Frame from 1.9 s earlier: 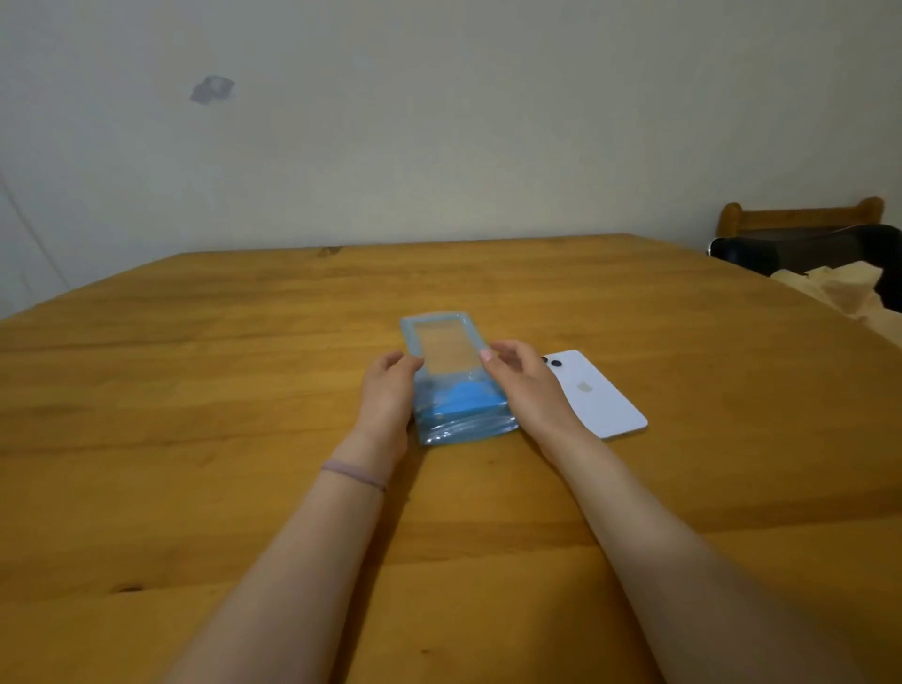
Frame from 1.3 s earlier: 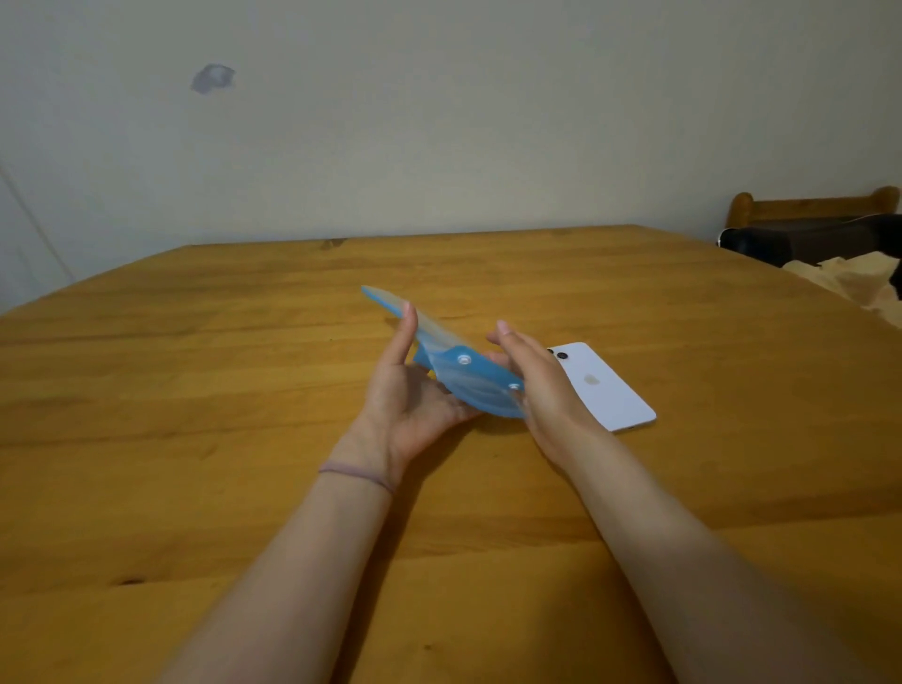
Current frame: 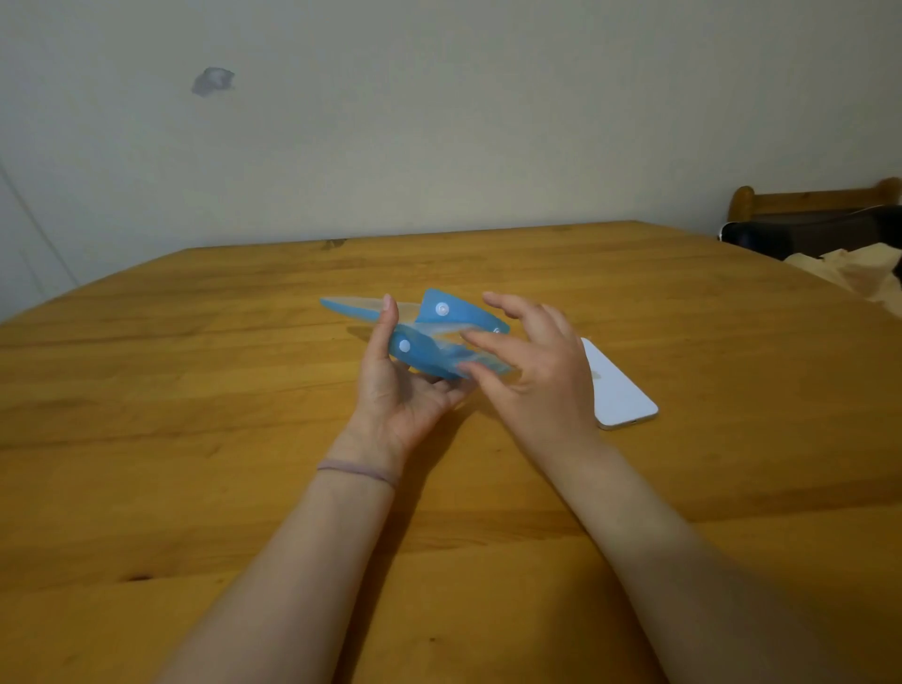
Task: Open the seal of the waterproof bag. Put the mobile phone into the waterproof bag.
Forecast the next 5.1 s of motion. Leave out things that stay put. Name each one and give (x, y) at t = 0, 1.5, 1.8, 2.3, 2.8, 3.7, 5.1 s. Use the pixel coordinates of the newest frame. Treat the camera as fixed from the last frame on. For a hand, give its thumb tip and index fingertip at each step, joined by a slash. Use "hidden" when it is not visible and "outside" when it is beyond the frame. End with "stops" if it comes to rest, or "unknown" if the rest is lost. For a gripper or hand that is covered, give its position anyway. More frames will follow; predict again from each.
clear blue waterproof phone bag: (419, 329) (399, 334) (400, 333) (398, 328) (387, 325) (319, 310) (404, 318)
white mobile phone: (609, 382) (590, 373) (589, 371) (555, 337) (546, 339) (501, 369) (497, 361)
left hand: (401, 297)/(457, 320) (394, 309)/(431, 319) (395, 308)/(432, 319) (394, 309)/(432, 316) (389, 306)/(421, 313) (358, 301)/(357, 318) (421, 303)/(451, 314)
right hand: (465, 362)/(465, 329) (555, 392)/(602, 352) (569, 389)/(602, 364) (550, 338)/(566, 334) (560, 322)/(524, 337) (526, 345)/(491, 380) (546, 338)/(518, 386)

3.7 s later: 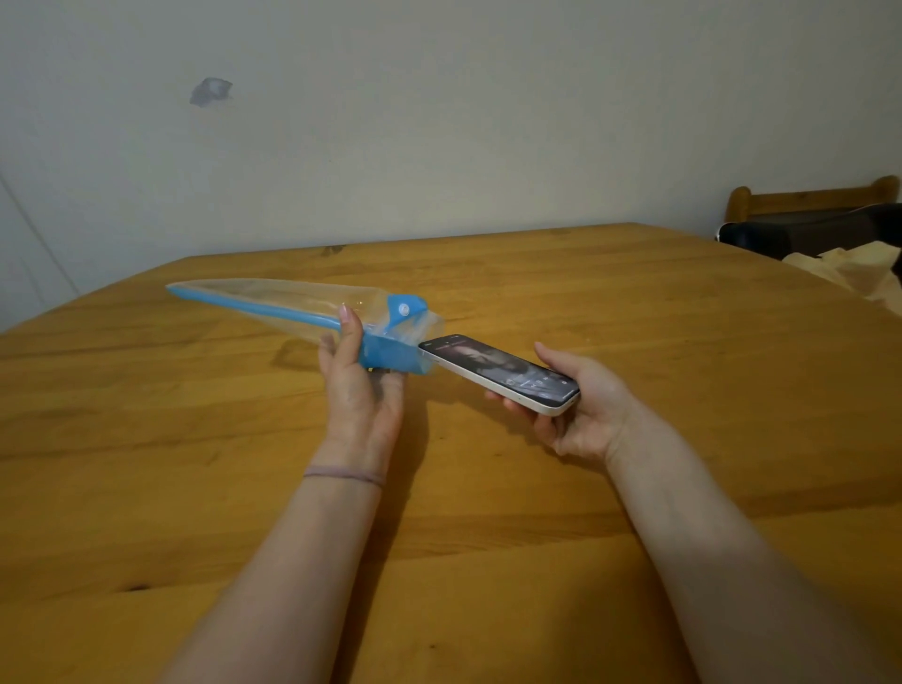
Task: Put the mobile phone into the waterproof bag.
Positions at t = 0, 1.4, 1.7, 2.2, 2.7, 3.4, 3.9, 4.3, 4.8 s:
clear blue waterproof phone bag: (317, 316) (401, 323) (409, 324) (425, 321) (393, 335) (406, 340) (451, 346) (460, 348) (460, 348)
white mobile phone: (499, 372) (495, 365) (494, 365) (496, 358) (457, 350) (431, 344) (444, 341) stops
left hand: (355, 307)/(355, 324) (418, 308)/(448, 318) (428, 311)/(451, 320) (454, 316)/(468, 324) (389, 308)/(432, 318) (404, 313)/(450, 325) (439, 317)/(498, 336) (448, 319)/(501, 340) (442, 321)/(489, 343)
right hand: (523, 349)/(489, 384) (543, 341)/(516, 390) (545, 342)/(519, 390) (555, 341)/(529, 394) (512, 348)/(477, 372) (490, 360)/(501, 393) (493, 353)/(511, 355) (497, 354)/(520, 360) (517, 355)/(528, 357)

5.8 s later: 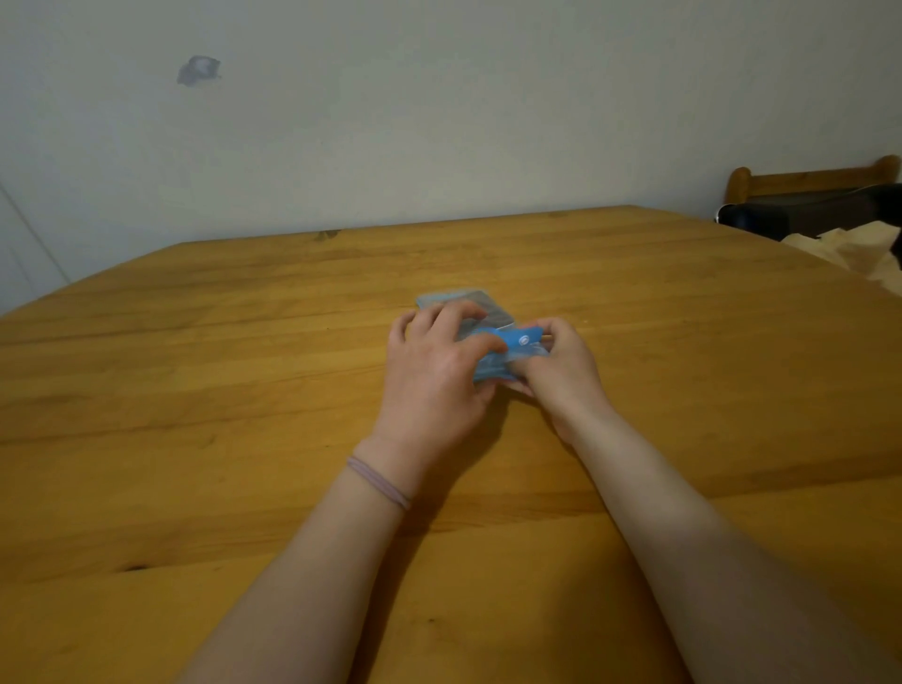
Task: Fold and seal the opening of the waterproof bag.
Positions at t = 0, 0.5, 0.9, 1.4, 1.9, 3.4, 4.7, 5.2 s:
clear blue waterproof phone bag: (476, 329) (467, 323) (459, 317) (458, 322) (459, 327) (454, 332) (467, 327) (468, 330)
white mobile phone: (472, 313) (464, 309) (459, 303) (461, 308) (460, 313) (455, 321) (467, 313) (469, 316)
left hand: (494, 375)/(495, 348) (469, 359)/(468, 344) (450, 345)/(450, 348) (457, 360)/(457, 361) (444, 367)/(452, 363) (468, 355)/(468, 360) (455, 363)/(455, 342) (449, 371)/(442, 360)
right hand: (504, 362)/(516, 329) (478, 372)/(496, 326) (499, 364)/(505, 330) (506, 362)/(498, 345) (499, 364)/(494, 353) (482, 360)/(484, 359) (512, 341)/(511, 342) (489, 366)/(492, 346)

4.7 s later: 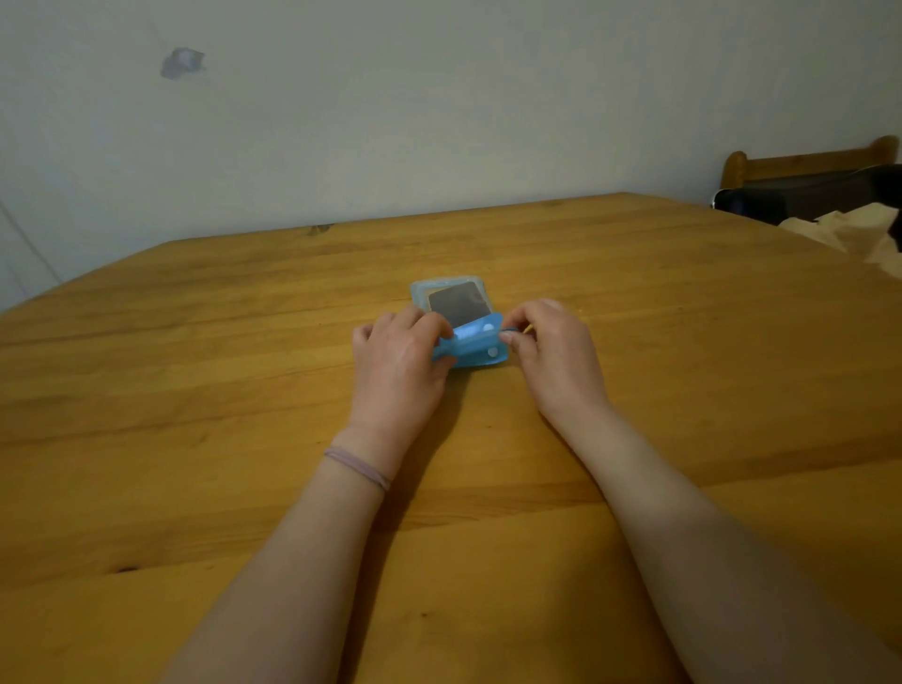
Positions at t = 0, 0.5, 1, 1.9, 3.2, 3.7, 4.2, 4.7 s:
left hand: (447, 356)/(447, 334) (441, 363)/(434, 353) (448, 364)/(445, 360) (452, 341)/(449, 345) (448, 354)/(443, 346) (453, 350)/(455, 352) (457, 344)/(460, 353) (448, 351)/(452, 349)
right hand: (505, 332)/(503, 333) (482, 358)/(484, 338) (471, 360)/(477, 357) (475, 351)/(479, 349) (483, 356)/(489, 348) (475, 356)/(476, 351) stops

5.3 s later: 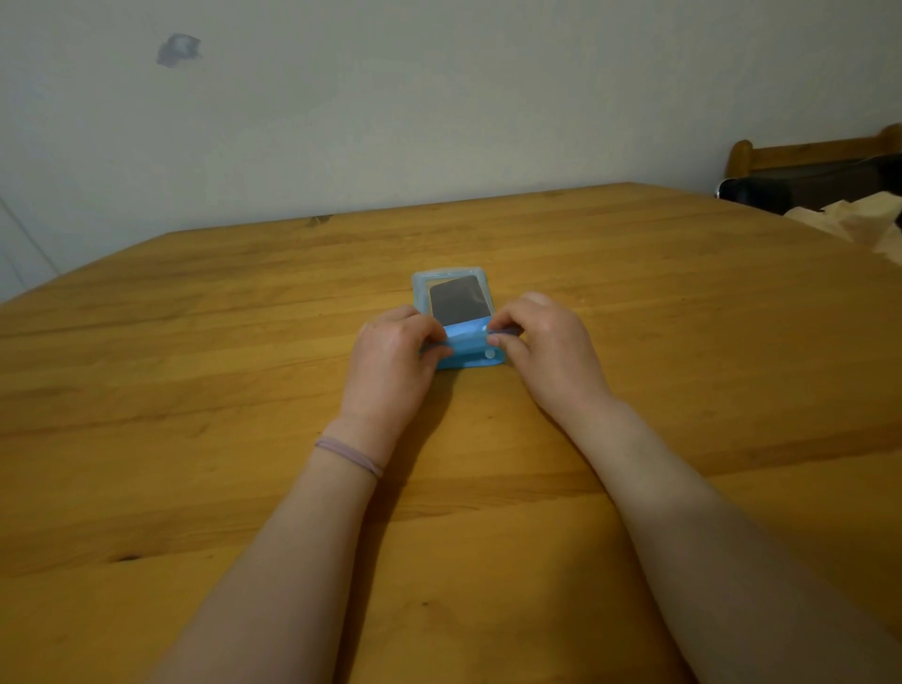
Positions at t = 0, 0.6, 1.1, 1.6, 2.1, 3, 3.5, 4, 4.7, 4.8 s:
left hand: (444, 348)/(439, 341) (439, 355)/(432, 343) (442, 352)/(437, 340) (441, 350)/(441, 343) (449, 345)/(451, 342) (433, 340)/(431, 333) (425, 339)/(422, 329) (444, 327)/(428, 330) (438, 335)/(411, 305) (454, 348)/(428, 293)
right hand: (492, 336)/(491, 330) (497, 337)/(497, 334) (497, 340)/(496, 341) (478, 346)/(478, 343) (476, 346)/(474, 343) (488, 328)/(486, 329) (501, 324)/(497, 321) (496, 321)/(497, 318) (498, 325)/(510, 324) (486, 332)/(497, 327)

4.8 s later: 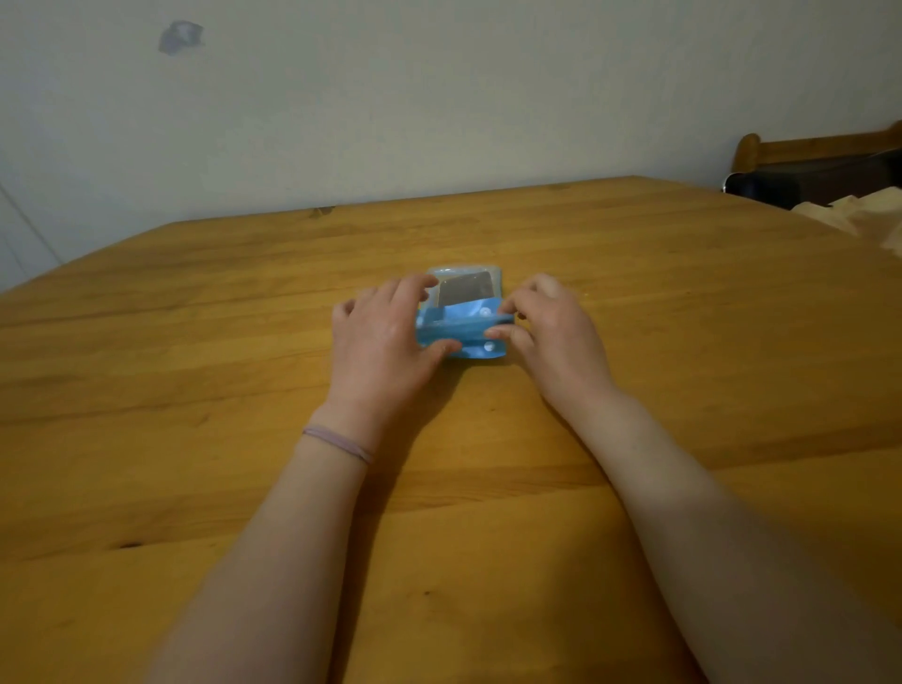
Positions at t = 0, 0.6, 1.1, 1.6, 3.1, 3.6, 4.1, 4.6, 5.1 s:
clear blue waterproof phone bag: (464, 307) (461, 310) (461, 310) (460, 310) (468, 306) (468, 305) (469, 302) (456, 276) (451, 276)
left hand: (457, 339)/(432, 284) (453, 338)/(446, 309) (459, 340)/(466, 284) (457, 340)/(472, 280) (441, 330)/(439, 269) (431, 328)/(429, 268) (430, 328)/(415, 267) (456, 285)/(490, 298) (447, 291)/(456, 286)
right hand: (490, 324)/(501, 319) (484, 347)/(484, 312) (506, 337)/(489, 310) (505, 335)/(488, 314) (512, 326)/(515, 305) (512, 322)/(522, 302) (511, 318)/(524, 293) (486, 311)/(515, 283) (446, 329)/(469, 318)

